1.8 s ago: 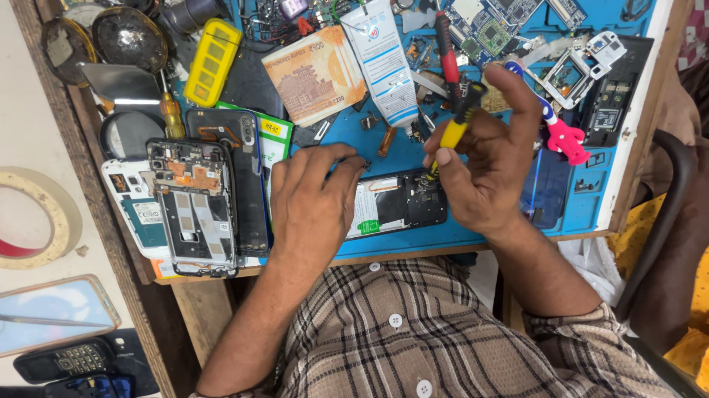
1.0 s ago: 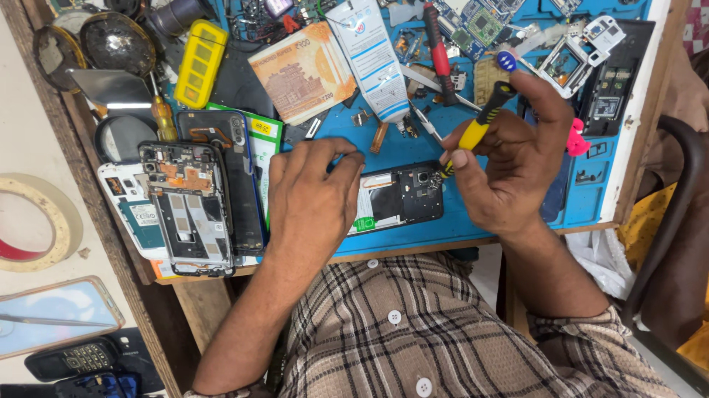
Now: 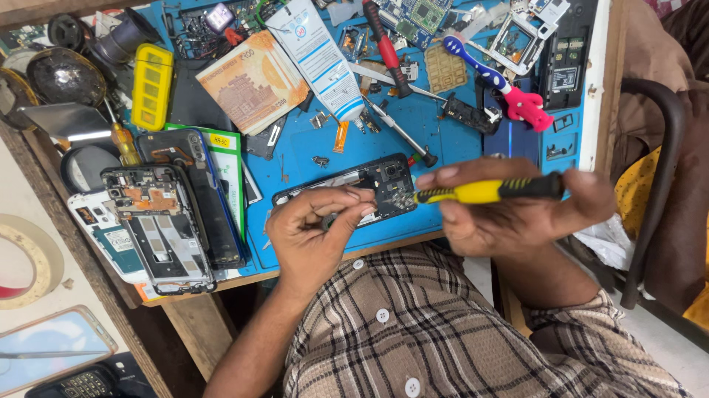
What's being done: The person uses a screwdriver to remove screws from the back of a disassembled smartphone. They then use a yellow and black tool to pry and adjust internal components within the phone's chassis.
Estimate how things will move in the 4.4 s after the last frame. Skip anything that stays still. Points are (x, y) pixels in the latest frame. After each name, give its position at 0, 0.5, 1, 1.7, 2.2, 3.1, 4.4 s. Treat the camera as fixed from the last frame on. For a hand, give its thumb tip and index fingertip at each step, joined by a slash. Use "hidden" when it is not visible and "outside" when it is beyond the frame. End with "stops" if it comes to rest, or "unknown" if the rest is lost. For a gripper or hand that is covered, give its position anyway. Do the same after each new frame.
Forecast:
yellow and black screwdriver: (481, 191) (478, 184) (495, 193) (450, 197) (439, 195) (442, 216) (431, 209)
left hand: (363, 205)/(354, 197) (369, 198)/(363, 187) (382, 219)/(369, 175) (324, 182)/(314, 160) (318, 179)/(316, 157) (309, 174)/(323, 150) (312, 161)/(312, 151)
right hand: (445, 199)/(565, 169) (440, 188)/(537, 171) (469, 201)/(564, 189) (428, 201)/(480, 197) (408, 207)/(469, 193) (427, 220)/(469, 225) (420, 226)/(445, 221)

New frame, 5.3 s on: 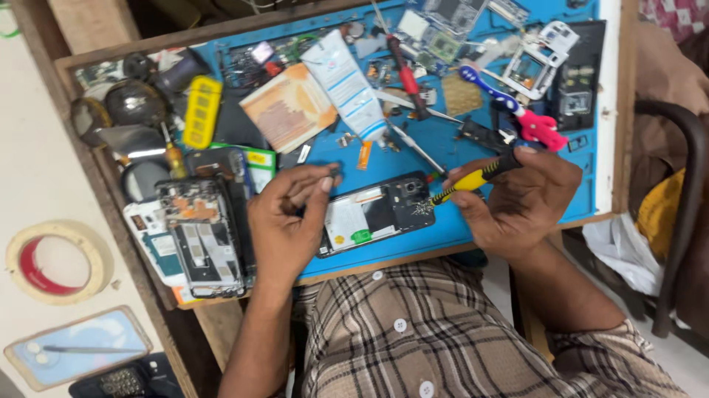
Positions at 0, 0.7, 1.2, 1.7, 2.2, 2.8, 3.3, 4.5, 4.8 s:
yellow and black screwdriver: (472, 181) (455, 179) (455, 179) (462, 173) (404, 192) (404, 189) (417, 178) (446, 182) (433, 195)
small dark metal component: (333, 172) (339, 175) (345, 182) (354, 184) (357, 190) (364, 195) hidden hidden hidden
left hand: (327, 182)/(326, 170) (340, 189)/(336, 171) (347, 191)/(342, 173) (351, 192)/(351, 174) (353, 199)/(344, 180) (358, 199)/(352, 188) (343, 194)/(345, 177) (351, 184)/(364, 184) (353, 186)/(364, 185)
right hand: (459, 197)/(524, 154) (443, 193)/(498, 146) (444, 192)/(497, 146) (463, 176)/(495, 121) (365, 200)/(366, 178) (370, 194)/(375, 185) (380, 178)/(381, 170) (441, 191)/(459, 155) (431, 199)/(505, 189)

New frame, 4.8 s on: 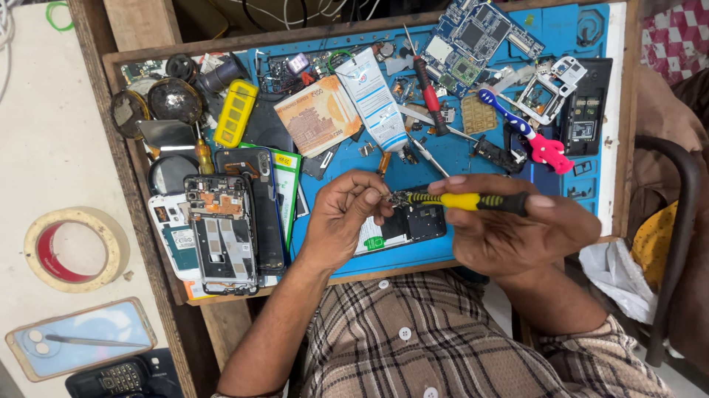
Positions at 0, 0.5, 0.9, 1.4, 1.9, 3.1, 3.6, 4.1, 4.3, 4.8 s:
yellow and black screwdriver: (461, 201) (454, 194) (457, 192) (472, 191) (450, 190) (442, 182) (437, 186) (434, 192) (441, 194) (451, 167)
left hand: (375, 192)/(385, 193) (377, 192)/(384, 192) (379, 190)/(388, 189) (370, 213)/(373, 186) (359, 213)/(357, 190) (369, 193)/(362, 167) (371, 192)/(364, 171) (370, 190)/(362, 177) (372, 184)/(364, 177) (373, 191)/(369, 185)
right hand: (456, 206)/(533, 198) (448, 200)/(519, 188) (445, 198)/(507, 185) (462, 202)/(520, 189) (441, 199)/(484, 184) (423, 214)/(472, 172) (421, 218)/(463, 179) (417, 222)/(454, 187) (414, 215)/(458, 185) (444, 179)/(461, 124)

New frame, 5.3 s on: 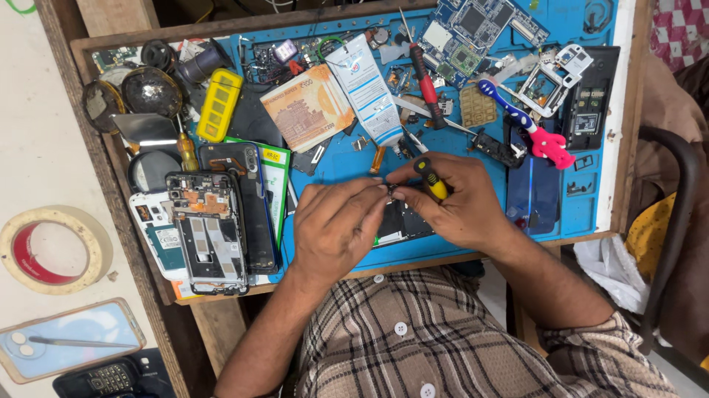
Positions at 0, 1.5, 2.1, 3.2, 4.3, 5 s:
yellow and black screwdriver: (436, 187) (444, 180) (441, 168) (453, 164) (447, 176) (422, 186)
small dark metal component: (390, 189) (393, 188) (390, 178) (401, 174) (393, 178) (376, 170)
left hand: (384, 199)/(381, 188) (380, 194)/(381, 191) (346, 180)/(354, 176) (397, 191)/(391, 177) (385, 188)/(387, 177) (348, 184)/(346, 177)
right hand: (397, 195)/(397, 178) (399, 191)/(405, 181) (395, 177)/(399, 170) (411, 170)/(410, 167) (396, 184)/(403, 175) (387, 187)/(399, 161)

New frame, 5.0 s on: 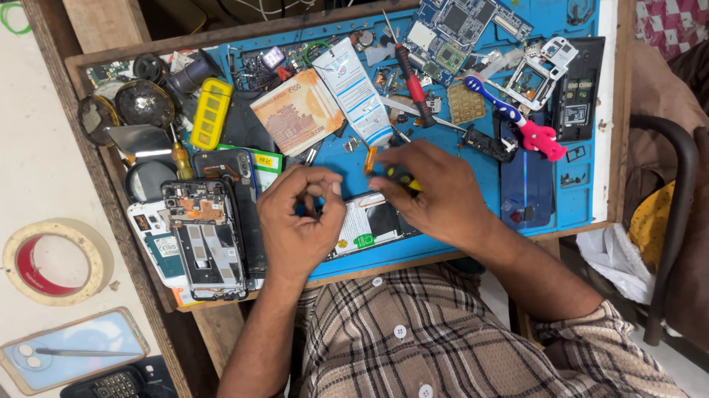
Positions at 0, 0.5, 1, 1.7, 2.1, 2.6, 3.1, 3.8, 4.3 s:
yellow and black screwdriver: (409, 184) (548, 122) (502, 185) (483, 213) (479, 224) (522, 180) (496, 185) (362, 209) (369, 209)
left hand: (336, 186)/(334, 179) (343, 186)/(341, 185) (387, 219)/(384, 213) (398, 225)/(393, 217) (399, 224)/(396, 214) (345, 262)/(332, 210) (353, 258)/(344, 207) (359, 258)/(334, 233) (349, 261)/(331, 252)
right hand: (375, 187)/(385, 160) (518, 119)/(534, 101) (489, 199)/(573, 160) (467, 227)/(540, 205) (453, 231)/(526, 218) (504, 191)/(599, 171) (478, 194)/(563, 177) (356, 215)/(383, 207) (362, 212)/(395, 208)

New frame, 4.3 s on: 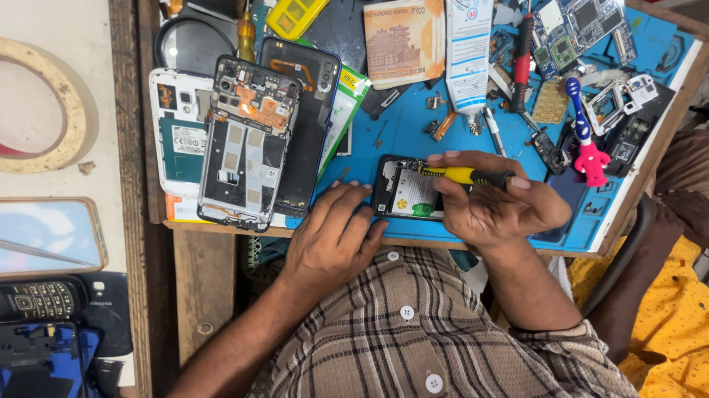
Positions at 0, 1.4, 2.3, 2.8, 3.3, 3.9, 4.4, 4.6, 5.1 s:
yellow and black screwdriver: (460, 176) (440, 171) (425, 170) (449, 158) (616, 194) (549, 218) (545, 217) (540, 210) (553, 215)
left hand: (382, 224)/(370, 209) (380, 224)/(376, 192) (384, 225)/(389, 183) (390, 226)/(398, 188) (424, 214)/(434, 188) (443, 229)/(458, 188) stops
right hand: (438, 176)/(508, 182) (419, 176)/(482, 181) (406, 197)/(452, 164) (422, 172)/(481, 143) (593, 189)/(670, 193) (528, 221)/(593, 226) (513, 225)/(575, 222) (521, 227)/(578, 221) (516, 221)/(588, 214)

